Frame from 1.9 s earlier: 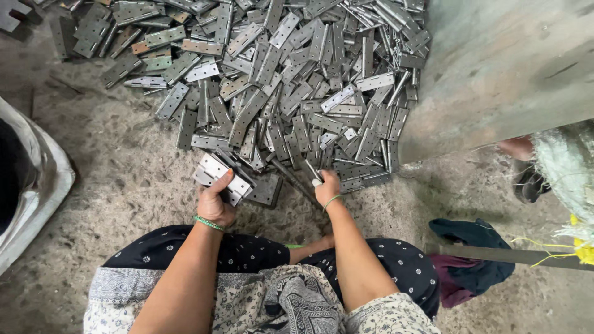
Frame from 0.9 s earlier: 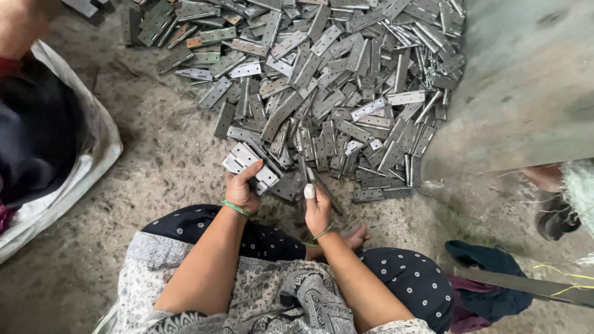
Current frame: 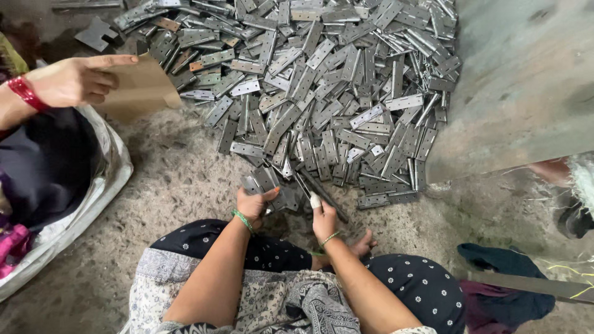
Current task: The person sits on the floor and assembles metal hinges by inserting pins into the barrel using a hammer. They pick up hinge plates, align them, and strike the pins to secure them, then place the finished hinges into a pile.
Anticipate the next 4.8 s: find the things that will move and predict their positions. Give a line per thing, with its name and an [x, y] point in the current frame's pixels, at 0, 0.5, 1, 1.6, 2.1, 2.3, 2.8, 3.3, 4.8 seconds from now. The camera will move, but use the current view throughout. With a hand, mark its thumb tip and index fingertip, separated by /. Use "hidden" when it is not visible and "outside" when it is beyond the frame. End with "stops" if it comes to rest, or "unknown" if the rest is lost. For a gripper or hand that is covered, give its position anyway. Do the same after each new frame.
stack of metal hinges: [266, 184] [272, 188] [275, 186] [259, 186] [257, 187] [258, 186] [256, 182] [254, 181] [263, 193]
steel hinge: [303, 186] [293, 196] [300, 199] hidden hidden hidden hidden hidden hidden
steel hinge: hidden hidden hidden hidden [385, 162] [381, 167] [367, 151] [309, 187] hidden
left hand: [277, 190]/[263, 179] [288, 198]/[279, 184] [287, 203]/[280, 182] [261, 179]/[263, 174] [260, 183]/[262, 175] [249, 175]/[259, 174] [259, 176]/[257, 169] [259, 174]/[254, 169] [263, 184]/[266, 181]
right hand: [313, 202]/[313, 200] [305, 207]/[303, 199] [311, 203]/[305, 199] [280, 207]/[279, 197] [375, 170]/[395, 169] [370, 178]/[390, 174] [370, 165]/[365, 161] [312, 204]/[310, 204] [370, 168]/[386, 168]

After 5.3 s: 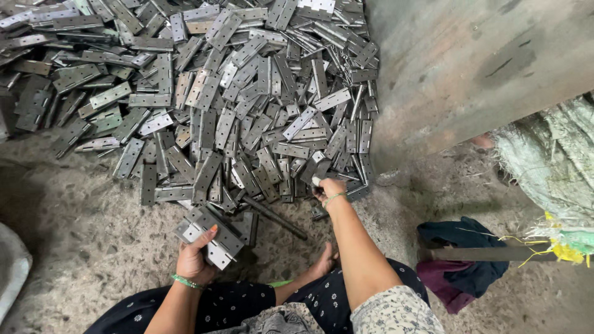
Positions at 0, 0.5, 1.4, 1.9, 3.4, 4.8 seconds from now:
stack of metal hinges: [210, 238] [224, 235] [252, 234] [252, 226] [243, 235] [241, 243]
metal rod hammer: [275, 217] [275, 217] [275, 217] [275, 217] [273, 229] [231, 249]
steel hinge: [315, 172] [240, 236] hidden hidden hidden hidden
left hand: [212, 231]/[208, 222] [218, 236]/[220, 229] [266, 244]/[252, 230] [262, 242]/[245, 220] [246, 246]/[237, 229] [241, 255]/[234, 236]
right hand: [319, 180]/[321, 178] [258, 249]/[255, 242] [269, 249]/[264, 233] [274, 235]/[272, 212] [282, 261]/[278, 256] [257, 268]/[258, 263]

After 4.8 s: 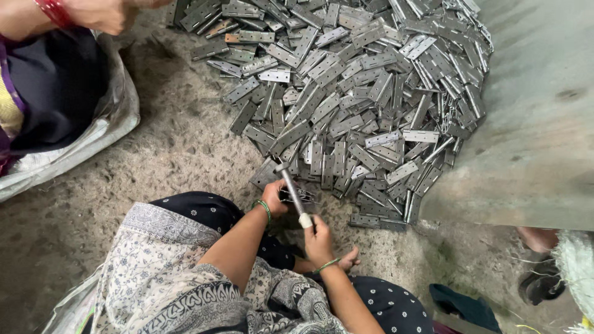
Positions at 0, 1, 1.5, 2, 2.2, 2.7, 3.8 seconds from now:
stack of metal hinges: [296, 195] [285, 174] hidden hidden hidden hidden hidden
metal rod hammer: [293, 193] hidden hidden hidden [314, 187] [358, 186] [324, 179]
left hand: [291, 204]/[294, 186] [279, 182]/[282, 175] unknown
right hand: [306, 219]/[307, 216] [285, 185]/[289, 175] unknown

